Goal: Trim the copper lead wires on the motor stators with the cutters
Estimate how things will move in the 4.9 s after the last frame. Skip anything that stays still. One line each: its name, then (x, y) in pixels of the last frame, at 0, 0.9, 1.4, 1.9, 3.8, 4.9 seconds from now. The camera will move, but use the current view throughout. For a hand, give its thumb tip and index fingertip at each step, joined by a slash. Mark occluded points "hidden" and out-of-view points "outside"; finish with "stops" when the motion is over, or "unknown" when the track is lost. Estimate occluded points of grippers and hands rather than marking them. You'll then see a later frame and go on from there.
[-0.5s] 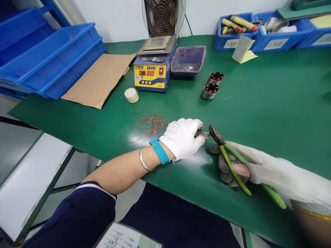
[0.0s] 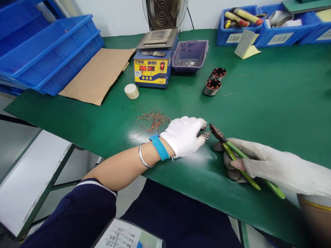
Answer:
green-handled cutters: (223, 141) (228, 138) (226, 143) (247, 130) (224, 147) (227, 146)
copper-wound motor stator: (201, 133) (201, 134) (195, 133) (199, 140) (193, 139) (193, 139)
left hand: (204, 134)/(202, 127) (205, 134)/(203, 127) (209, 137)/(188, 130) (199, 138)/(197, 135) (206, 119)/(200, 114) (209, 112)/(196, 110)
right hand: (226, 159)/(221, 157) (228, 156)/(222, 149) (230, 159)/(228, 145) (240, 148)/(238, 133) (219, 161)/(218, 144) (269, 107)/(287, 95)

